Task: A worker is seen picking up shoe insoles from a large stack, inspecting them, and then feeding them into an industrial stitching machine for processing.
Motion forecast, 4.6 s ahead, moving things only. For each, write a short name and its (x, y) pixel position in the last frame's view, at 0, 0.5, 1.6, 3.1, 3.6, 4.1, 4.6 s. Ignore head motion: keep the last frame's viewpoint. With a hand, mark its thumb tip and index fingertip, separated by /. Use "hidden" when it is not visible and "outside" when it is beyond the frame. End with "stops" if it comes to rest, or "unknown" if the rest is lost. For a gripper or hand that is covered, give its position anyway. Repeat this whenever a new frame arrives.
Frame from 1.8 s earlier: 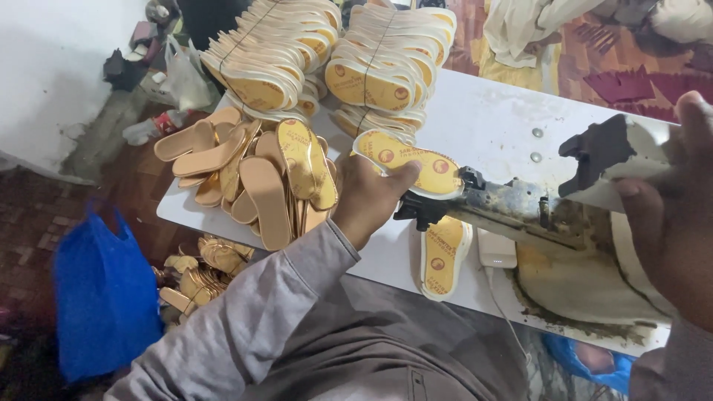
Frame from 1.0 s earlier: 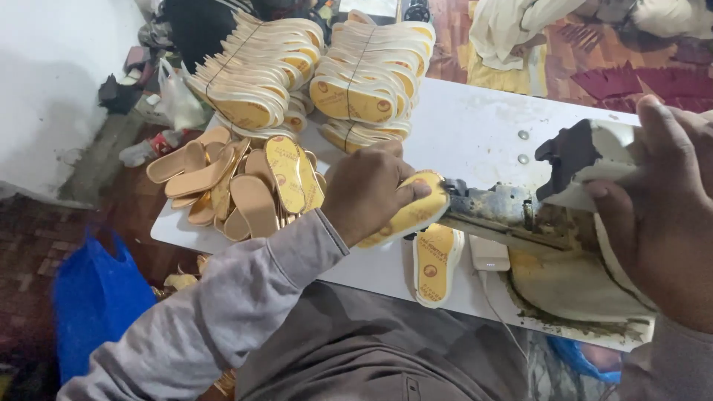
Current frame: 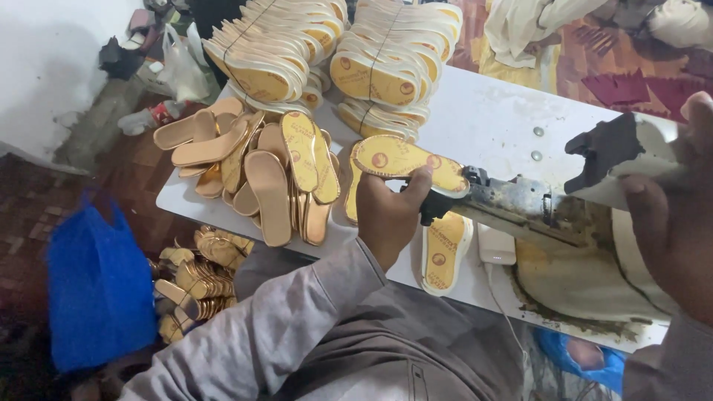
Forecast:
yellow and gold insole: (410, 165) (435, 176) (423, 117) (317, 157) (339, 162) stops
yellow and gold insole: hidden hidden hidden hidden hidden (416, 249) (428, 240)
yellow and gold insole: (444, 253) (444, 253) (444, 253) (443, 235) (380, 242) (386, 233) (391, 229)
left hand: (426, 164)/(415, 154) (454, 172)/(449, 159) (413, 140)/(415, 133) (356, 203)/(350, 187) (382, 242)/(364, 206) (417, 251)/(396, 207) (387, 232)/(377, 208)
right hand: (633, 182)/(695, 104) (630, 174)/(694, 104) (704, 244)/(685, 206) (416, 255)/(454, 219) (434, 256)/(458, 230) (401, 259)/(425, 227) (408, 266)/(437, 232)

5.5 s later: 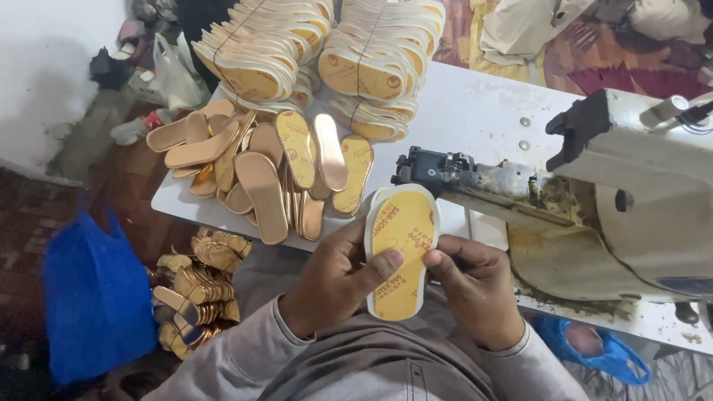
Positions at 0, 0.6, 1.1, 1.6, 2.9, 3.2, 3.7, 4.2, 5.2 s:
yellow and gold insole: (400, 252) (441, 260) (430, 235) (433, 171) (403, 142) (412, 151) (412, 177) (434, 170) (411, 152)
left hand: (401, 257)/(407, 235) (445, 255)/(417, 262) (433, 251)/(407, 238) (435, 158)/(418, 161) (414, 148)/(393, 133) (431, 150)/(422, 105) (444, 162)/(426, 159) (446, 167)/(419, 161) (432, 145)/(424, 115)
right hand: (432, 256)/(422, 244) (449, 279)/(426, 261) (445, 254)/(430, 254) (609, 150)/(681, 75) (605, 140)/(648, 73) stops

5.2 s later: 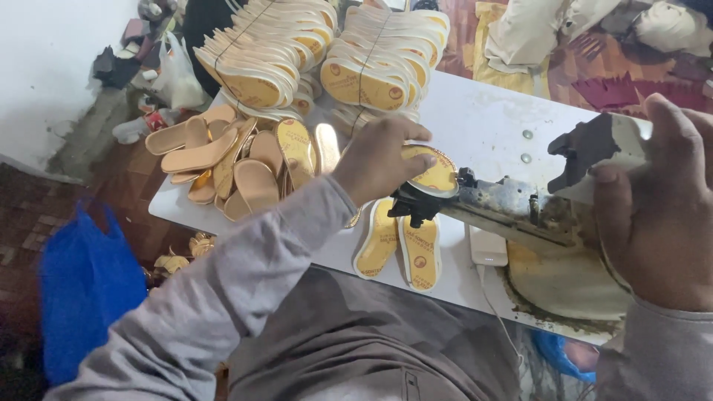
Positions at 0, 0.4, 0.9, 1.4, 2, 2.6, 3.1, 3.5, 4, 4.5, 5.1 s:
yellow and gold insole: (412, 167) (413, 187) (442, 179) (450, 299) (404, 316) (395, 308) (384, 310) (320, 211) (302, 195) stops
yellow and gold insole: (420, 252) (420, 252) (420, 252) (420, 252) (420, 252) (420, 252) (420, 252) (420, 252) (428, 241) (422, 250) (371, 266)
yellow and gold insole: (377, 237) (377, 237) (377, 237) (377, 237) (377, 237) (377, 237) (377, 237) (377, 237) (384, 225) stops
left hand: (433, 161)/(425, 131) (442, 174)/(423, 166) (436, 162)/(419, 155) (409, 227)/(408, 193) (426, 271)/(437, 258) (408, 255)/(417, 237) (394, 252)/(405, 245) (324, 161)/(317, 153) (392, 254)/(380, 211) (385, 264)/(379, 245) (379, 272)/(383, 262)
right hand: (609, 162)/(660, 102) (608, 164)/(657, 103) (615, 163)/(662, 101) (454, 305)/(462, 288) (449, 273)/(454, 257) (427, 271)/(427, 252) (417, 257)/(397, 252) (400, 279)/(394, 275) (427, 264)/(448, 228) (428, 279)/(452, 242) (415, 279)/(400, 270)

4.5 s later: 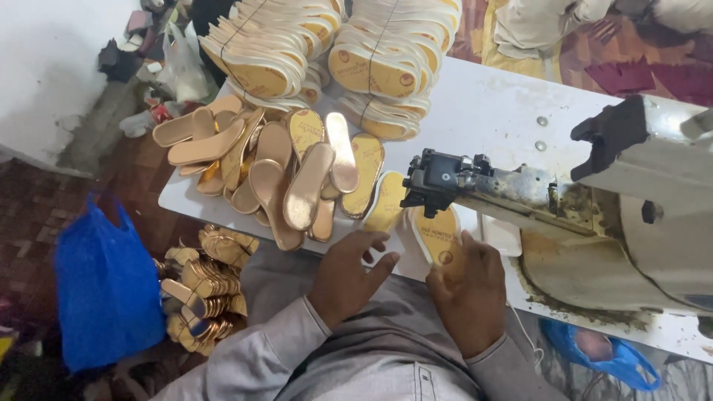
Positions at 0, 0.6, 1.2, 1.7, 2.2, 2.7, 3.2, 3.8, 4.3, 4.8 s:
yellow and gold insole: (439, 241) (388, 258) (371, 279) (423, 295) (540, 317) hidden (471, 182) (482, 162) (432, 140) (437, 161)
yellow and gold insole: hidden (410, 248) (467, 236) stops
left hand: (398, 255)/(391, 236) (391, 263)/(395, 253) (359, 263)/(376, 236) (385, 260)/(408, 229) (441, 266)/(440, 200) (458, 292)/(459, 261) (446, 179)/(429, 169) (463, 159)/(428, 154) (431, 145)/(405, 152) (437, 156)/(390, 97)
right hand: (440, 270)/(466, 233) (429, 270)/(413, 261) (429, 282)/(436, 255) (440, 305)/(492, 225) (461, 286)/(485, 258) (482, 295)/(457, 290) (614, 236)/(679, 167) (630, 158)/(712, 74) (630, 162)/(707, 74) (631, 164)/(703, 79)

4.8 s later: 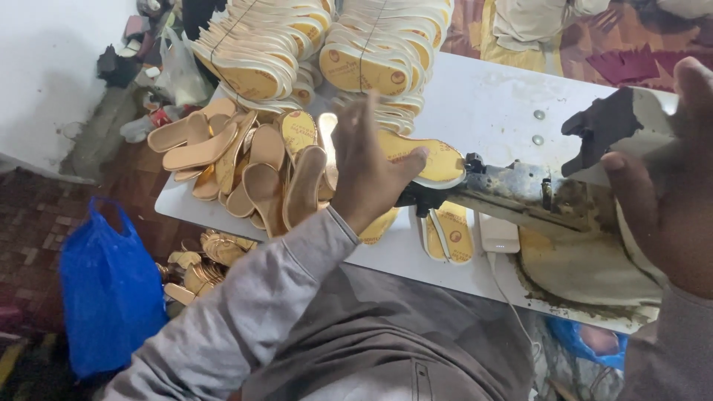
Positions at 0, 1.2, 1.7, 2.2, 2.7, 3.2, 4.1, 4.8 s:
yellow and gold insole: (414, 158) (445, 158) (409, 144) (418, 147) (423, 174) (447, 182) (469, 234) (319, 146)
left hand: (424, 152)/(375, 94) (443, 150)/(441, 141) (422, 148)/(400, 153) (429, 147)/(413, 106) (453, 155)/(437, 154) (452, 179)/(417, 159) (454, 244)/(447, 233) (327, 167)/(331, 158)

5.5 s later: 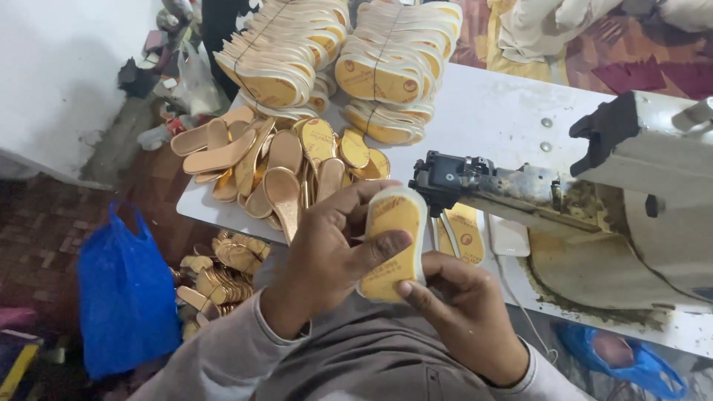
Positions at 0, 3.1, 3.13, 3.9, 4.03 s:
yellow and gold insole: (391, 245) (427, 164) (428, 164) (449, 195) (457, 187)
left hand: (407, 245)/(406, 200) (440, 156)/(397, 106) (445, 155)/(420, 114) (458, 185)/(422, 183) (459, 179)/(433, 178)

